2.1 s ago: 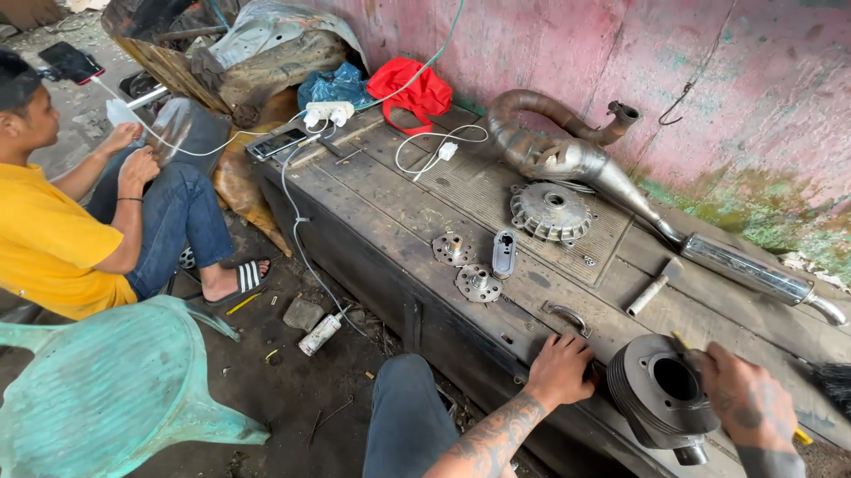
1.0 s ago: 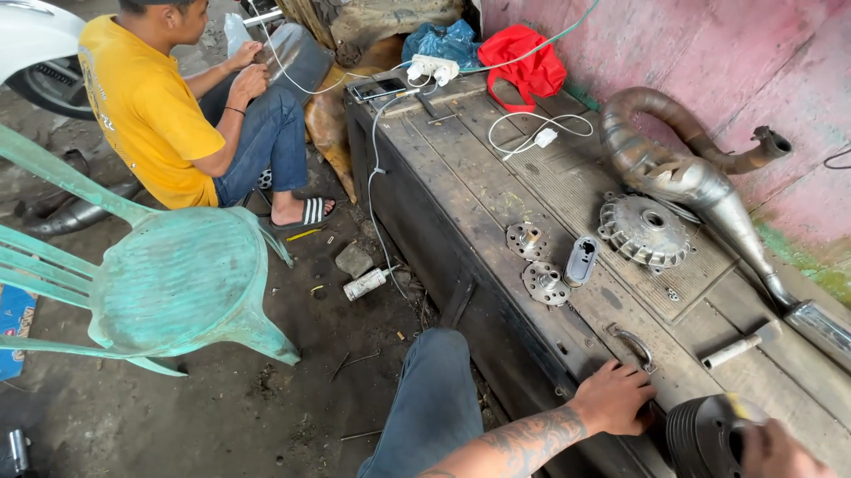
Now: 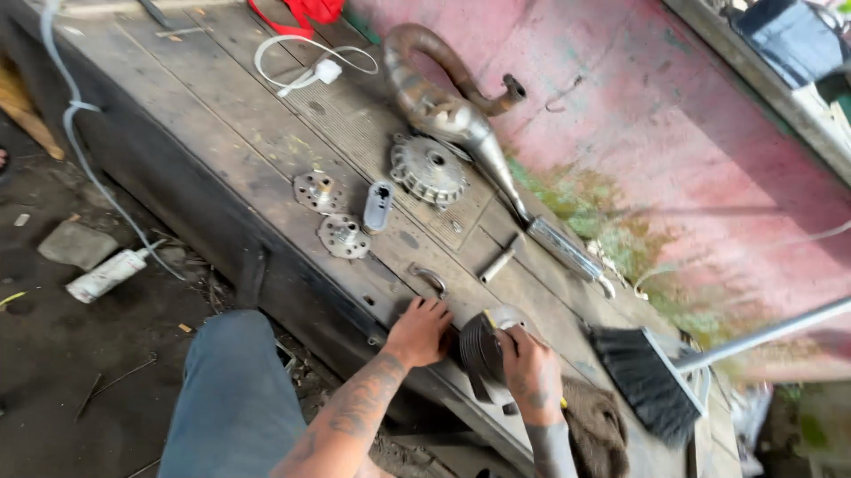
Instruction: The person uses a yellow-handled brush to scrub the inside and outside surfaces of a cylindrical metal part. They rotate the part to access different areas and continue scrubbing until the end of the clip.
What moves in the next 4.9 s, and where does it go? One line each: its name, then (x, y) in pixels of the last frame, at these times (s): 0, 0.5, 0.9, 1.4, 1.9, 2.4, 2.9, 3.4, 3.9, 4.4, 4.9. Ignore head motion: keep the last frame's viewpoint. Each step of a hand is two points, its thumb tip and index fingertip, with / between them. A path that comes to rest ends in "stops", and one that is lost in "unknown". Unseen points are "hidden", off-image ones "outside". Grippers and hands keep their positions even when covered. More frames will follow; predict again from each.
yellow-handled brush: (495, 325) (522, 320) (505, 321) (518, 319) (486, 322) (522, 321) (484, 329) (523, 312) (498, 321) (509, 311) (514, 314)
left hand: (453, 346)/(452, 317) (439, 341)/(437, 323) (438, 338)/(437, 324) (435, 340)/(437, 321) (441, 340)/(440, 325) stops
right hand: (500, 335)/(505, 345) (527, 328)/(533, 343) (511, 335)/(515, 334) (524, 322)/(528, 343) (488, 332)/(497, 342) (526, 329)/(534, 344) (493, 346)/(495, 346) (526, 325)/(529, 333) (492, 325)/(494, 332) (516, 326)/(516, 333) (520, 325)/(520, 332)

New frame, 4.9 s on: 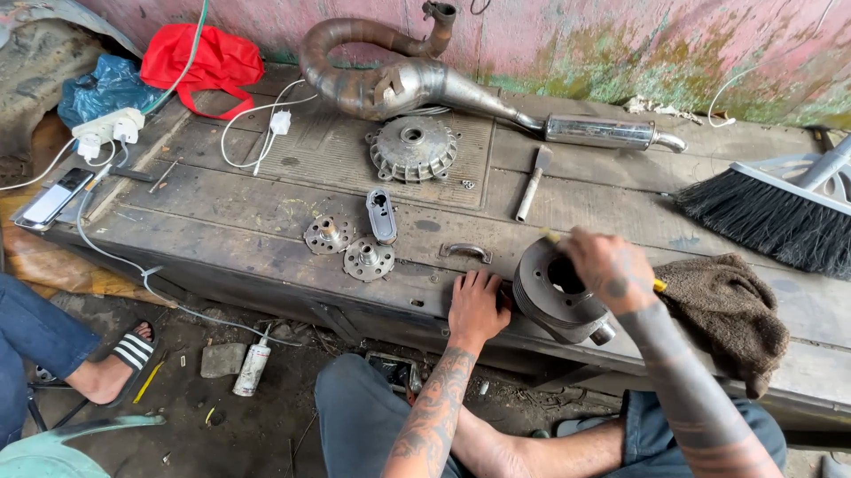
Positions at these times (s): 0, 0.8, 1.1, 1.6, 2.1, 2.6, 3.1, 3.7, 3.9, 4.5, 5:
yellow-handled brush: (557, 240) (531, 261) (525, 265) (544, 243) (656, 277) (614, 349) (615, 347) (615, 349) (615, 352) (616, 348) (626, 345)
finned metal engine cylinder: (557, 288) (557, 288) (557, 288) (557, 288) (557, 288) (562, 287) (563, 293) (564, 305) (562, 303) (556, 300) (556, 312)
left hand: (502, 299)/(498, 289) (504, 298)/(498, 289) (504, 299)/(497, 289) (504, 296)/(497, 289) (501, 295)/(494, 285) (552, 255)/(540, 237) (534, 263)/(518, 249) (591, 299)/(568, 251) (582, 281)/(565, 254) (540, 265)/(522, 252) (511, 299)/(506, 283)
right hand: (567, 249)/(574, 254) (547, 273)/(550, 268) (542, 269)/(550, 275) (559, 258)/(563, 258) (674, 282)/(684, 310) (624, 356)/(618, 367) (626, 352)/(620, 364) (625, 353)/(620, 366) (626, 356)/(622, 369) (629, 354)/(621, 366) (624, 363)/(620, 344)

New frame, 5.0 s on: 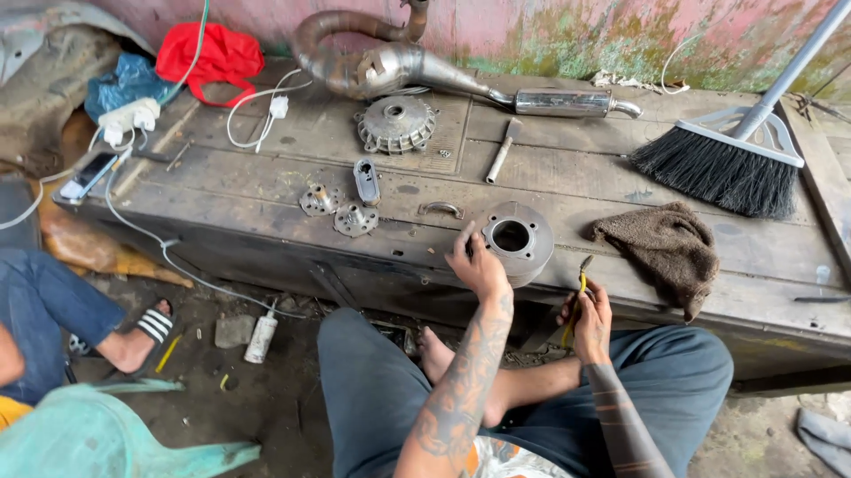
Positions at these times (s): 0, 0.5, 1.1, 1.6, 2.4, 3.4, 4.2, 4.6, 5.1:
yellow-handled brush: (582, 281) (554, 273) (537, 221) (534, 218) (536, 223) (535, 221) (541, 232) (541, 247) (540, 243)
left hand: (476, 237)/(471, 224) (503, 235)/(484, 205) (496, 237)/(492, 207) (495, 240)/(493, 212) stops
right hand: (581, 296)/(578, 282) (563, 291)/(558, 272) (545, 243)/(543, 238) (545, 237)/(541, 232) (548, 238)/(542, 234) (546, 241)/(540, 231) (550, 247)/(545, 237) (550, 264)/(544, 254) (552, 258)/(547, 250)

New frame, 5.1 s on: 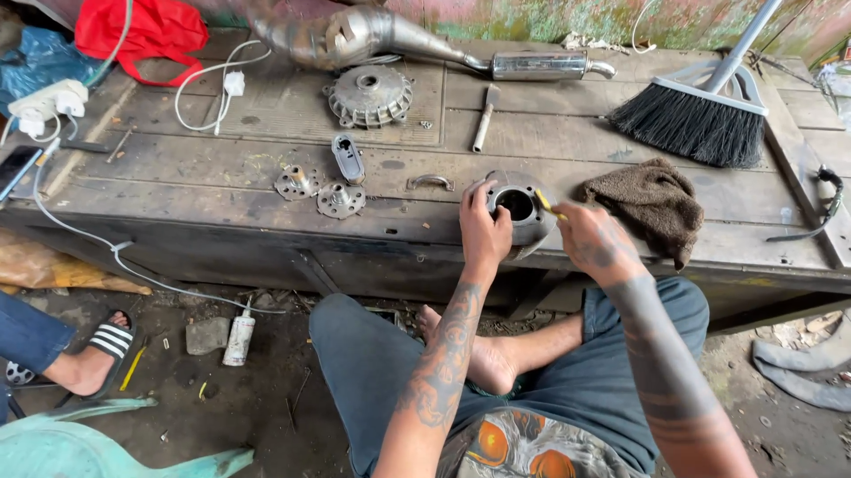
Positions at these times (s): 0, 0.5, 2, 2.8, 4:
yellow-handled brush: (547, 206) (545, 198) (541, 187) (552, 206) (513, 158)
left hand: (499, 208)/(496, 181) (499, 204)/(495, 179) (498, 190)/(503, 155) (495, 196)/(487, 155) (499, 190)/(490, 149)
right hand: (561, 219)/(553, 212) (558, 216)/(550, 207) (555, 207)/(548, 197) (572, 213)/(559, 211) (530, 169)/(523, 171)

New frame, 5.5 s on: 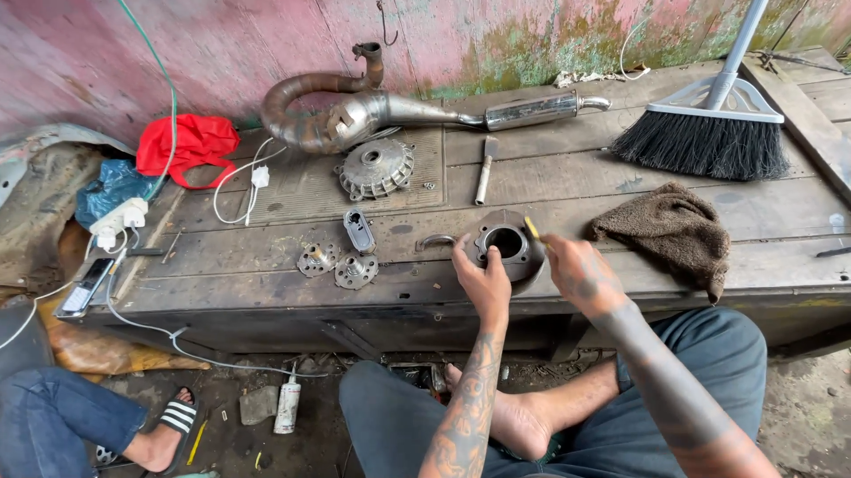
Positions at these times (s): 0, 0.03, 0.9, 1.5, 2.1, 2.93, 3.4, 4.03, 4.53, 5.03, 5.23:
yellow-handled brush: (535, 232) (535, 242) (493, 264) (478, 252) (476, 248) (481, 259) (525, 212) (504, 220) (490, 225) (480, 233) (487, 235)
finned metal engine cylinder: (507, 250) (507, 249) (506, 253) (501, 255) (499, 256) (503, 256) (504, 255) (505, 257) (489, 269) stops
left hand: (490, 248)/(469, 234) (490, 249)/(470, 234) (528, 290)/(465, 244) (526, 292)/(467, 248) (526, 294)/(467, 248) (527, 291)/(469, 249) (523, 293)/(467, 247) (527, 297)/(472, 250) (506, 304)/(466, 252) (503, 312)/(462, 250) (505, 312)/(465, 251)
right hand: (553, 255)/(545, 249) (554, 266)/(543, 260) (530, 280)/(503, 270) (507, 264)/(494, 261) (499, 262)/(495, 261) (505, 266)/(494, 265) (540, 229)/(536, 225) (522, 235)/(519, 230) (513, 238)/(501, 229) (499, 245)/(492, 238) (503, 243)/(495, 236)

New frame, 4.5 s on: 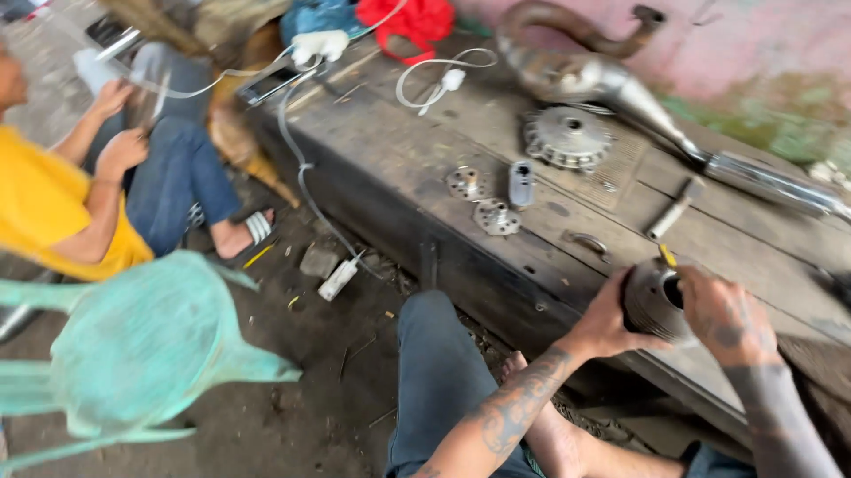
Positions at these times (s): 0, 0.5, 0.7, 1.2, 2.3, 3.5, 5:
yellow-handled brush: (670, 260) (660, 262) (669, 268) (663, 266) (699, 262) (669, 294) (684, 277)
finned metal engine cylinder: (661, 301) (657, 304) (662, 307) (664, 307) (673, 308) (660, 311) (681, 306)
left hand: (665, 345)/(640, 270) (663, 352)/(637, 266) (662, 352)/(639, 268) (667, 355)/(638, 266) (637, 350)/(633, 265) stops
right hand: (687, 288)/(676, 272) (676, 286)/(667, 274) (683, 287)/(673, 274) (676, 285)/(664, 268) (700, 266)/(713, 266) (685, 298)/(677, 296) (693, 272)/(702, 280)

